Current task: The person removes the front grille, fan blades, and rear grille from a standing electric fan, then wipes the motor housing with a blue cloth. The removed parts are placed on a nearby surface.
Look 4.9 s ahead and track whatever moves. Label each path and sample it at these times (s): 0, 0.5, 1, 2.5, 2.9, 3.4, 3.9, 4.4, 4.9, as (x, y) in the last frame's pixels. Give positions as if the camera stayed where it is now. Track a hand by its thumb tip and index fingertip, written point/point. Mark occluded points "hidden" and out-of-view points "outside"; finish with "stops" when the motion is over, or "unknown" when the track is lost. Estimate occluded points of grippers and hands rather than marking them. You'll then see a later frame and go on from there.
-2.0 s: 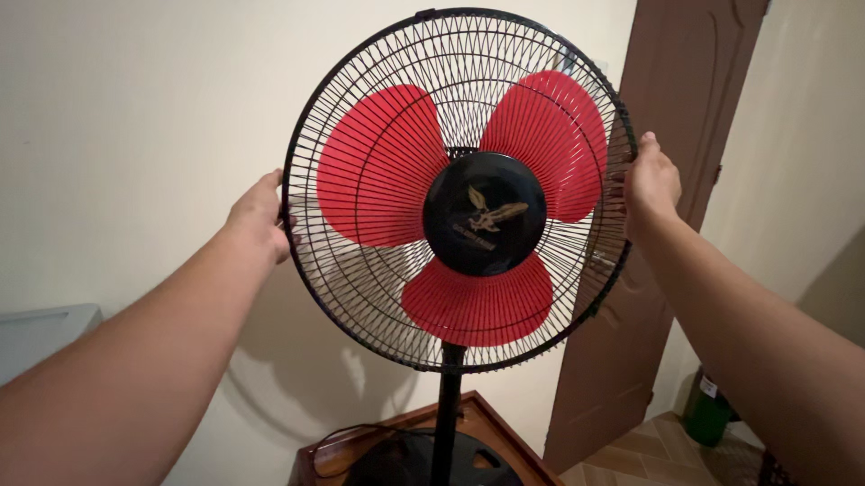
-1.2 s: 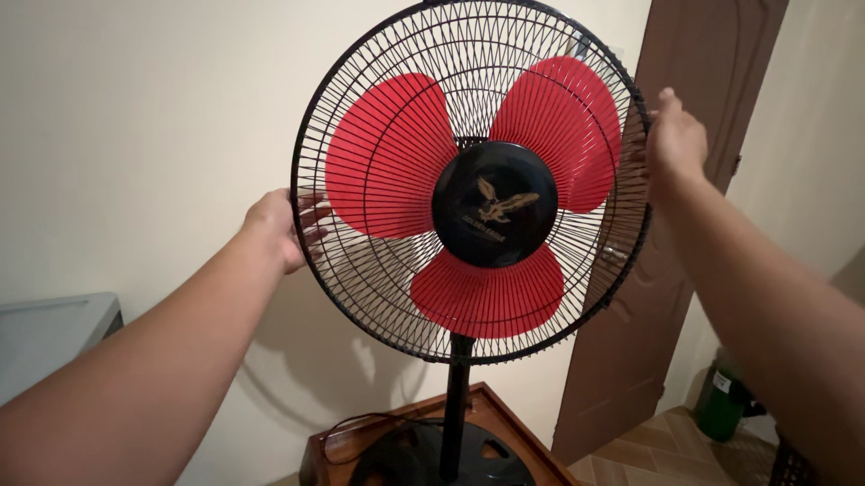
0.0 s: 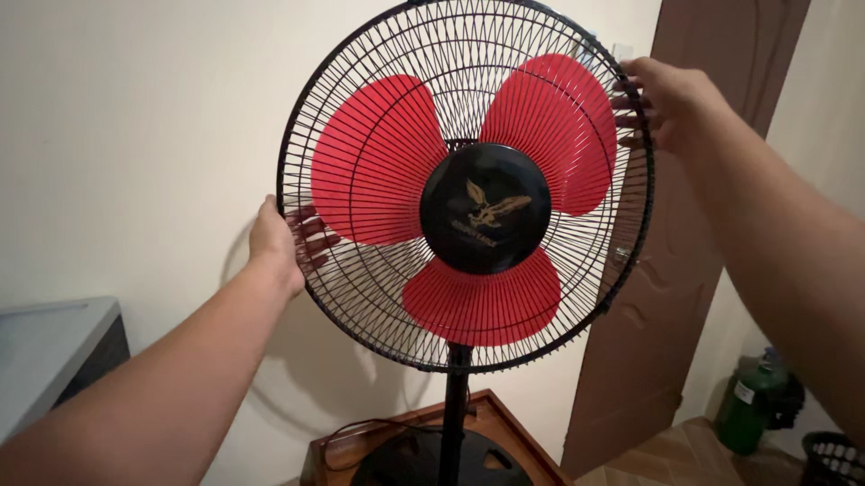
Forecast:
right hand: (629, 64)/(620, 87) (639, 74)/(631, 96) (647, 70)/(639, 108) (684, 79)/(644, 93) (636, 246)/(613, 267) (608, 274)/(602, 294) (610, 282)/(608, 290) (643, 205)/(639, 214) outside/(611, 3)

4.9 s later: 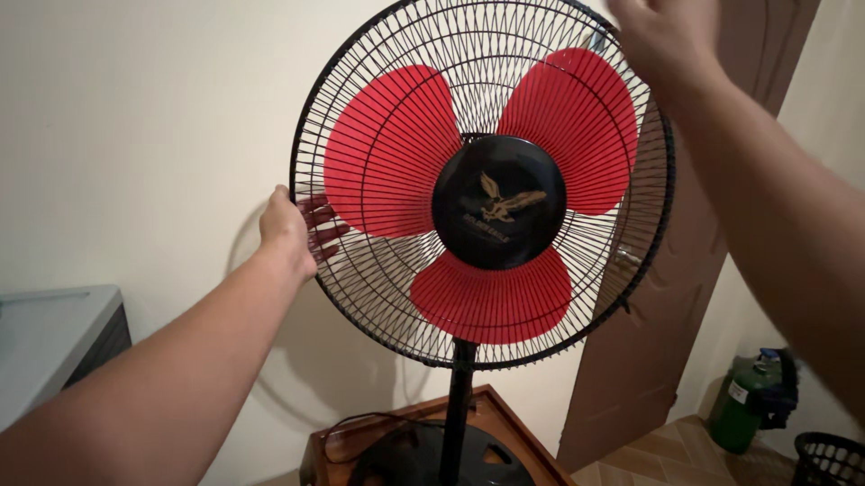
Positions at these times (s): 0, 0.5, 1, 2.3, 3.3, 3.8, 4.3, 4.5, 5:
black wire front grille with eagle badge: (493, 194) (493, 194) (493, 194) (493, 194) (523, 207) (505, 198) (369, 215) (273, 249) outside
left hand: (282, 188)/(331, 199) (287, 185)/(337, 197) (290, 185)/(337, 196) (296, 187)/(337, 196) (331, 165)/(327, 186) (272, 184)/(305, 214) (76, 140)/(88, 172) outside outside
right hand: outside outside/(467, 8) outside outside (542, 22)/(579, 17) outside unknown

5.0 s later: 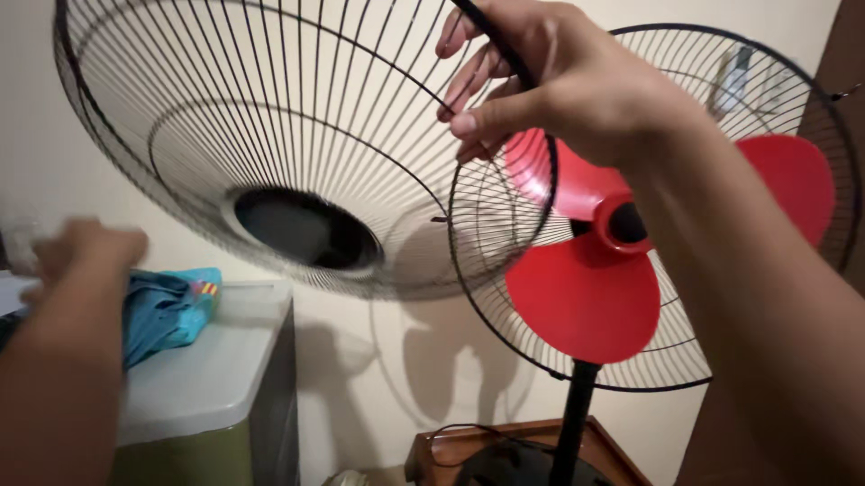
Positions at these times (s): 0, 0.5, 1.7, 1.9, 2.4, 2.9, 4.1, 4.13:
black wire front grille with eagle badge: (305, 189) (222, 199) (127, 319) (248, 297) stops
red three-blade fan propeller: (626, 221) (626, 221) (626, 221) (626, 221) (626, 221) (626, 221) (670, 208) (670, 207)
blue cloth: (151, 311) (82, 280) (224, 305) stops
black standing fan with rear grille: (635, 213) (635, 213) (635, 213) (635, 213) (635, 213) (635, 213) (631, 193) (631, 193)
left hand: (126, 239)/(93, 228) (118, 257)/(101, 258) (140, 229)/(134, 231) (160, 213)/(123, 218) (304, 129)/(292, 117) (449, 131)/(438, 127) (486, 124)/(475, 136) (485, 124)/(475, 137)
right hand: (462, 128)/(443, 57) (350, 219)/(344, 177) (265, 379)/(223, 364) (257, 381)/(223, 338) (415, 140)/(431, 84) (783, 66)/(861, 18) (774, 108)/(807, 93) (776, 108)/(809, 93)

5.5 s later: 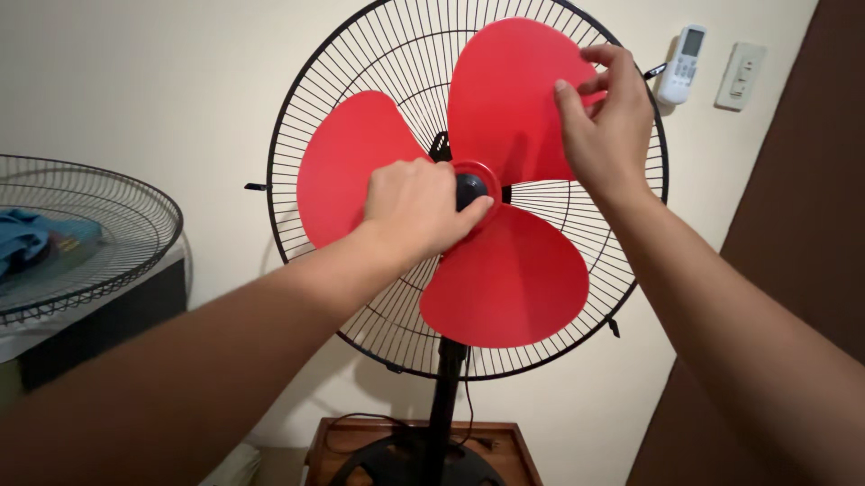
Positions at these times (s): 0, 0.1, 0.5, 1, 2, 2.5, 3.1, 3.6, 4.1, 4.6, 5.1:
red three-blade fan propeller: (469, 193) (468, 193) (448, 187) (486, 192) (489, 200) (490, 195) (482, 195) stops
black round blade cap: (469, 192) (466, 189) (448, 188) (493, 193) (493, 203) (503, 197) (493, 197) (493, 202) (493, 201) stops
black standing fan with rear grille: (466, 184) (466, 184) (466, 184) (438, 183) stops
left hand: (486, 205)/(437, 199) (480, 187)/(429, 192) (422, 129)/(404, 83) (328, 72)/(313, 73) (389, 125)/(343, 67) (373, 130)/(361, 117) (365, 118)/(360, 105) (368, 122)/(365, 111) (365, 121)/(362, 107) (362, 128)/(356, 114) (358, 131)/(354, 118)
right hand: (559, 91)/(582, 67) (544, 96)/(555, 105) (438, 217)/(480, 240) (496, 221)/(518, 222) (485, 192)/(511, 229) (488, 180)/(512, 232) (474, 202)/(521, 214) (471, 219)/(512, 194) (476, 212)/(512, 200) (482, 183)/(503, 223) (477, 217)/(517, 204)

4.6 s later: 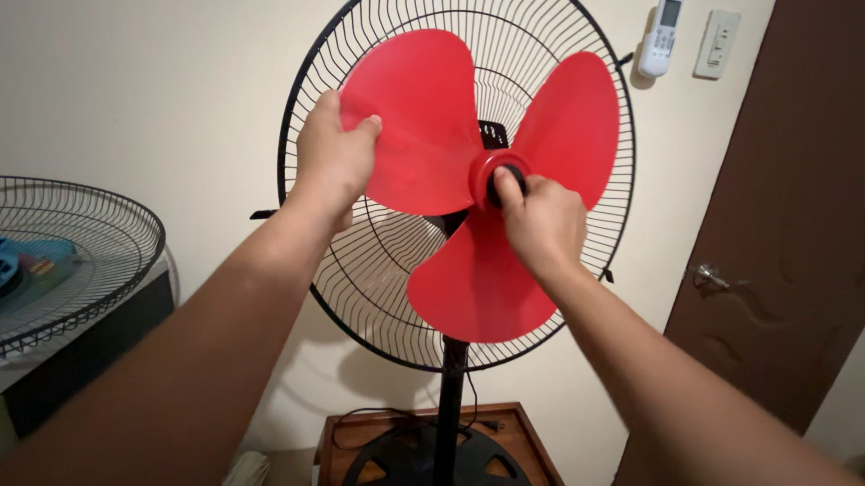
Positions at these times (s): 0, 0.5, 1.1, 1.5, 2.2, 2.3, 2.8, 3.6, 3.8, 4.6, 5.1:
left hand: (372, 119)/(363, 104) (367, 122)/(360, 108) (361, 123)/(352, 109) (357, 125)/(349, 111) (444, 175)/(450, 135) (495, 197)/(483, 161) (518, 218)/(508, 163) (524, 223)/(525, 163) (510, 213)/(507, 170) (512, 220)/(527, 174) (506, 216)/(524, 171)
right hand: (498, 170)/(519, 210) (496, 205)/(534, 190) (493, 207)/(513, 164) (492, 217)/(488, 172) (506, 215)/(530, 189) (525, 208)/(533, 178) (589, 99)/(632, 53) (590, 98)/(625, 62) (592, 99)/(627, 64) (598, 82)/(627, 60) (598, 83)/(627, 62)

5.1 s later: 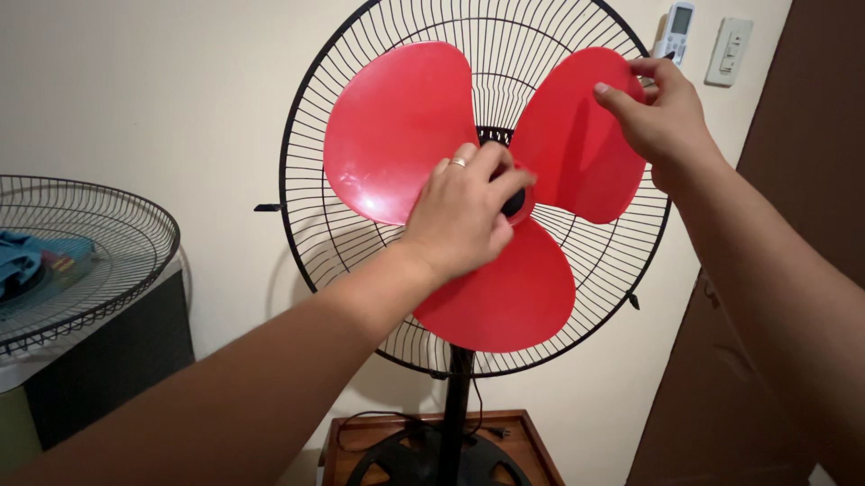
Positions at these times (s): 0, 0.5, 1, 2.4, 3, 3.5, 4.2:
left hand: (507, 220)/(525, 176) (518, 220)/(524, 173) (505, 214)/(522, 192) (27, 282)/outside (270, 17)/outside (533, 107)/(525, 9) (539, 188)/(513, 72)
right hand: (600, 90)/(629, 69) (600, 89)/(628, 69) (601, 89)/(631, 70) (611, 82)/(635, 72) (621, 83)/(637, 67) (628, 66)/(651, 26) (526, 132)/(551, 60)

